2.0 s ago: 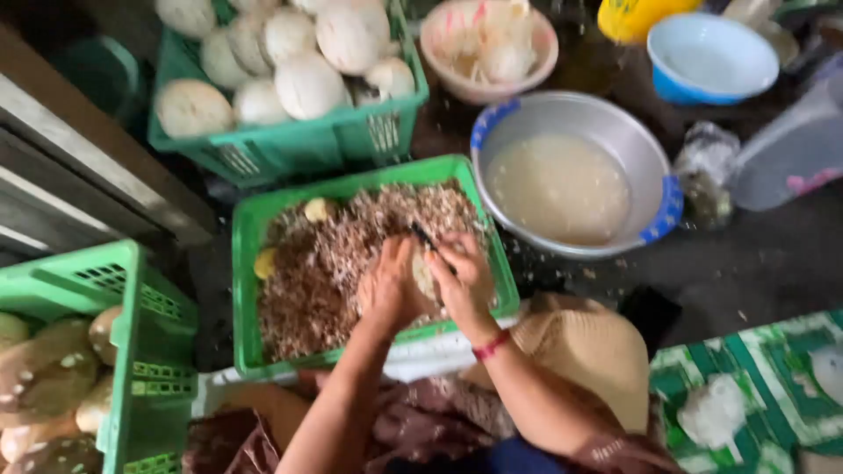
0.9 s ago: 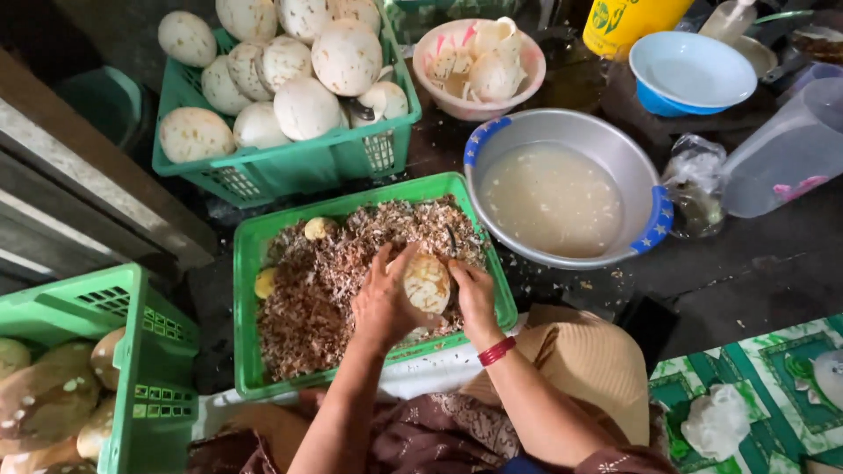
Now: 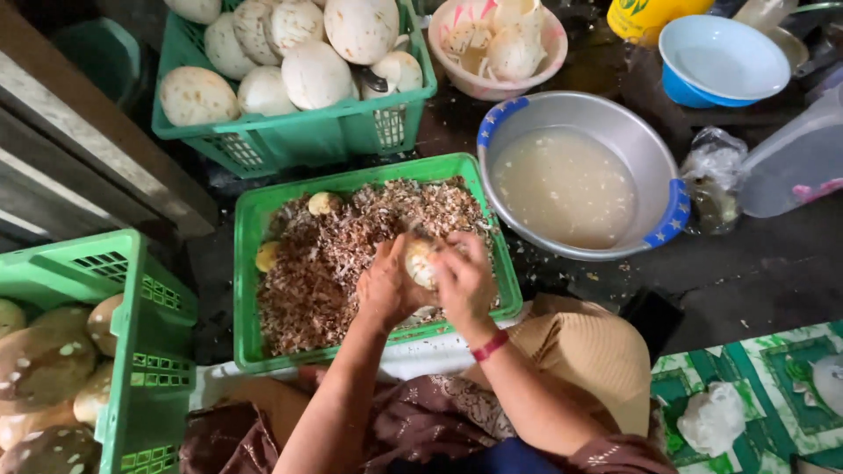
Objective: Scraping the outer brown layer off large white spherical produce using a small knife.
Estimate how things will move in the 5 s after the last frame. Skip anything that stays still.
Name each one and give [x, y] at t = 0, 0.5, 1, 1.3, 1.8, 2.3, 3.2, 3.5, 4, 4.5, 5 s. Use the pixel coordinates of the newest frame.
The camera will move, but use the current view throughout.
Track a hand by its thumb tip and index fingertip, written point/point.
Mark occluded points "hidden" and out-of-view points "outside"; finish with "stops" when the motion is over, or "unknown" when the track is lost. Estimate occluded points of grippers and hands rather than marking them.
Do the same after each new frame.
small black peeling knife: [429, 238] [425, 235] [420, 232] [452, 225] [447, 230] [447, 231] [413, 248] [429, 236] [449, 234] [433, 240] [403, 230]
left hand: [443, 296]/[419, 237] [447, 300]/[419, 234] [427, 290]/[412, 233] [431, 295]/[423, 230] [432, 291]/[419, 230] [426, 297]/[426, 237] [428, 296]/[411, 242] [432, 310]/[415, 241] [442, 305]/[422, 243] [435, 304]/[416, 237] [432, 294]/[413, 232]
right hand: [435, 254]/[432, 259] [430, 243]/[433, 251] [428, 245]/[426, 243] [447, 241]/[442, 240] [442, 236]/[441, 236] [451, 242]/[442, 240] [413, 259]/[419, 267] [422, 242]/[426, 247] [452, 239]/[443, 241] [426, 252]/[424, 256] [420, 245]/[424, 257]

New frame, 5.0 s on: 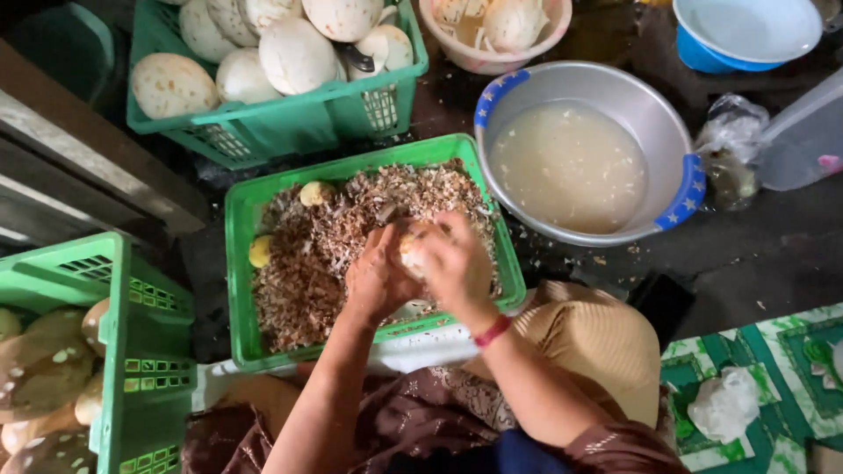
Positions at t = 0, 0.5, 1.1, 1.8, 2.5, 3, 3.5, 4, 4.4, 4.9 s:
white peeled coconut: [414, 254] [426, 256] [427, 252] [430, 259] [430, 267] [420, 254] [425, 258] stops
small black peeling knife: [400, 221] [436, 207] [445, 201] [446, 208] [451, 218] [435, 226] [436, 221] [408, 241] [426, 235] [419, 234]
right hand: [418, 237]/[422, 248] [430, 215]/[431, 220] [441, 210]/[439, 216] [437, 214]/[436, 218] [445, 228]/[440, 234] [437, 238]/[436, 243] [437, 230]/[435, 240] [413, 252]/[415, 242] [427, 245]/[426, 228] [431, 246]/[430, 246]

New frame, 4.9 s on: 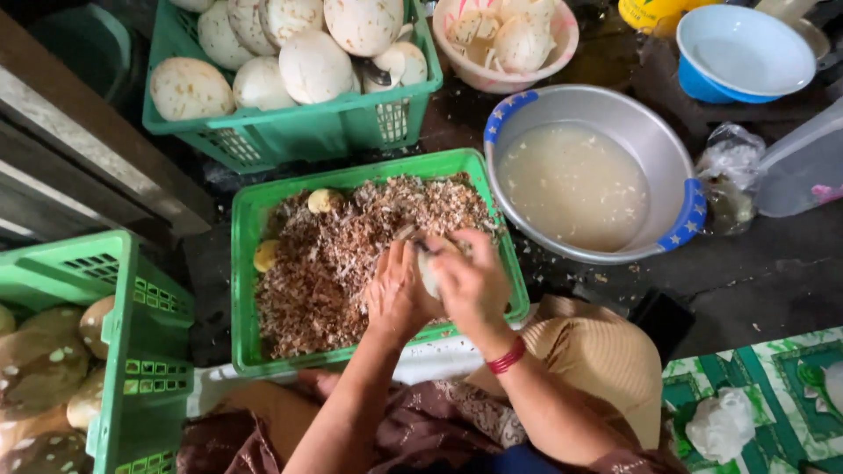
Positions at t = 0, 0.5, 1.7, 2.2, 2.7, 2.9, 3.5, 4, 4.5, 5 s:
white peeled coconut: [431, 269] [439, 270] [435, 268] [426, 267] [438, 271] [424, 267] [432, 265] [425, 268] [431, 276] [414, 271]
small black peeling knife: [424, 246] [445, 227] [463, 219] [423, 268] [457, 226] [417, 249] [463, 228] [418, 243] [439, 225] [405, 248]
left hand: [438, 291]/[420, 245] [442, 298]/[426, 239] [448, 300]/[420, 238] [440, 292]/[426, 247] [449, 303]/[425, 246] [430, 280]/[420, 248] [455, 297]/[417, 232] [437, 284]/[423, 237] [453, 309]/[425, 249] [435, 301]/[420, 258]
right hand: [436, 258]/[434, 259] [450, 241]/[453, 236] [459, 234]/[463, 232] [429, 278]/[428, 265] [451, 238]/[446, 232] [427, 259]/[428, 260] [463, 236]/[456, 246] [434, 258]/[435, 265] [439, 246]/[440, 247] [411, 259]/[416, 261]

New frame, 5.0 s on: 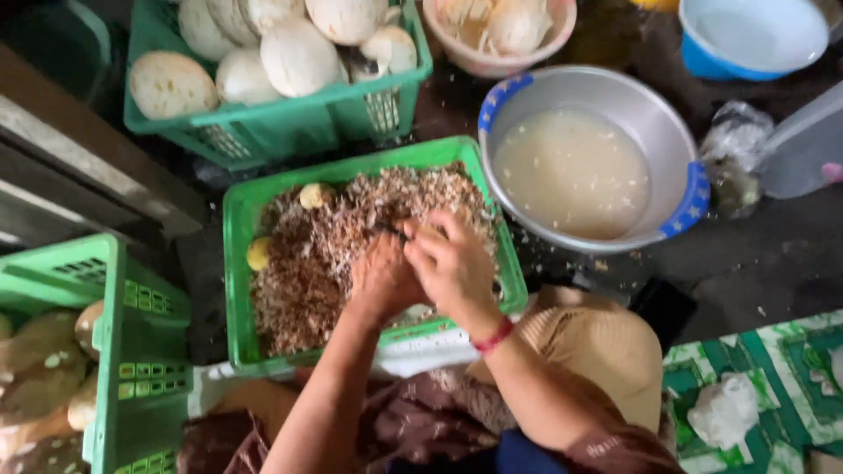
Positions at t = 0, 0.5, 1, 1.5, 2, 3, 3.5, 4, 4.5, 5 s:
small black peeling knife: [398, 234] [454, 213] [411, 238] [434, 208] [405, 228] [452, 213] [435, 211] [436, 229] [410, 212] [427, 216]
left hand: [432, 287]/[415, 244] [434, 289]/[395, 219] [430, 282]/[414, 229] [423, 296]/[423, 224] [435, 293]/[421, 218] [434, 290]/[382, 231] [447, 287]/[397, 214] [462, 276]/[409, 213] [451, 273]/[419, 207] [439, 306]/[416, 231]
right hand: [405, 245]/[410, 247] [458, 220]/[450, 217] [417, 247]/[417, 254] [434, 221]/[438, 219] [428, 245]/[424, 253] [445, 214]/[439, 216] [447, 223]/[440, 225] [428, 245]/[424, 243] [423, 232]/[418, 238] [425, 227]/[423, 231]

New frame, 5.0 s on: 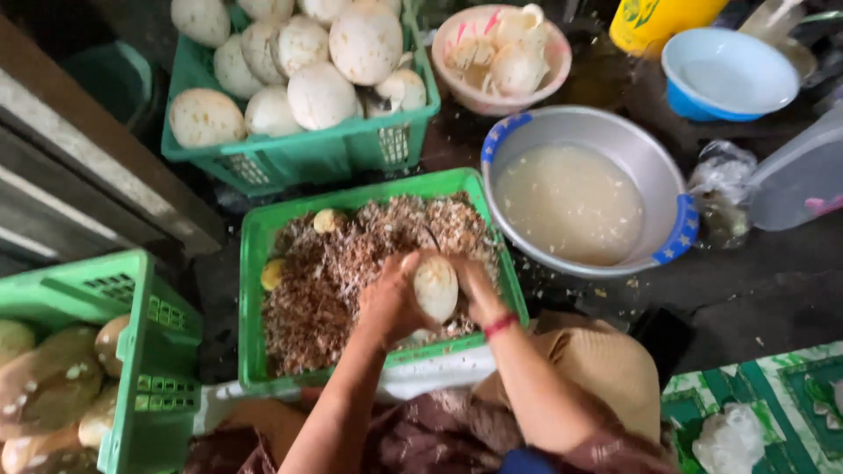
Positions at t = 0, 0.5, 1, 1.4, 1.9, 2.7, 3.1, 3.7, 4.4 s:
small black peeling knife: [436, 245] [438, 236] [452, 250] [419, 249] [440, 242] [446, 236] [447, 236] [463, 240] [450, 249]
left hand: [444, 331]/[425, 258] [449, 322]/[427, 254] [449, 320]/[419, 245] [442, 313]/[426, 253] [433, 330]/[432, 256] [439, 325]/[426, 252] [438, 322]/[421, 249] [445, 326]/[408, 247] [459, 313]/[421, 250]
right hand: [434, 255]/[431, 259] [434, 249]/[435, 249] [450, 262]/[444, 264] [437, 271]/[428, 275] [446, 251]/[437, 255] [439, 247]/[437, 248] [448, 247]/[450, 247] [456, 251]/[450, 246] [446, 258]/[442, 264]

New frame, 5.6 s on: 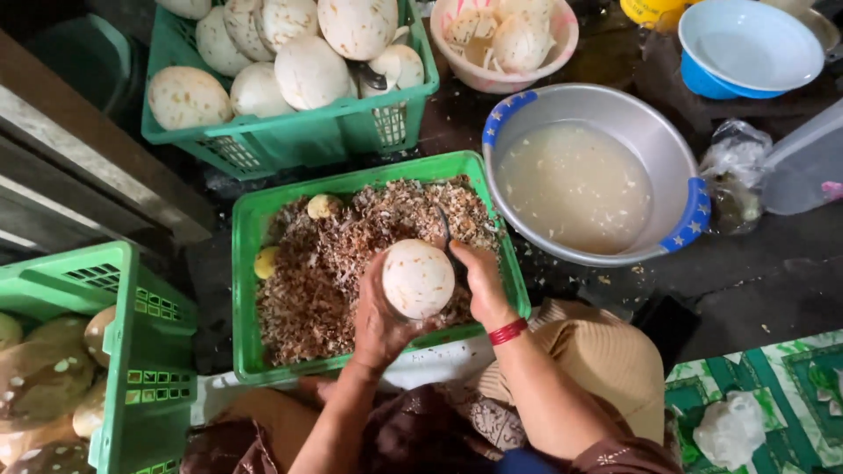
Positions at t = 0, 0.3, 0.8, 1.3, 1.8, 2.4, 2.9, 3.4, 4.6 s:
small black peeling knife: [447, 234] [445, 243] [472, 221] [460, 234] [446, 246] [399, 279] [423, 232] [390, 261] [442, 231]
left hand: [441, 318]/[382, 249] [435, 322]/[393, 233] [446, 311]/[387, 255] [445, 312]/[391, 239] [422, 324]/[410, 247] [426, 292]/[408, 252] [436, 313]/[408, 246] [427, 296]/[405, 250] [438, 312]/[406, 239]
right hand: [451, 241]/[445, 242] [447, 255]/[443, 254] [468, 231]/[461, 231] [463, 239]/[453, 233] [448, 247]/[442, 255] [409, 283]/[412, 286] [425, 243]/[421, 244] [404, 270]/[404, 271] [436, 234]/[431, 232]

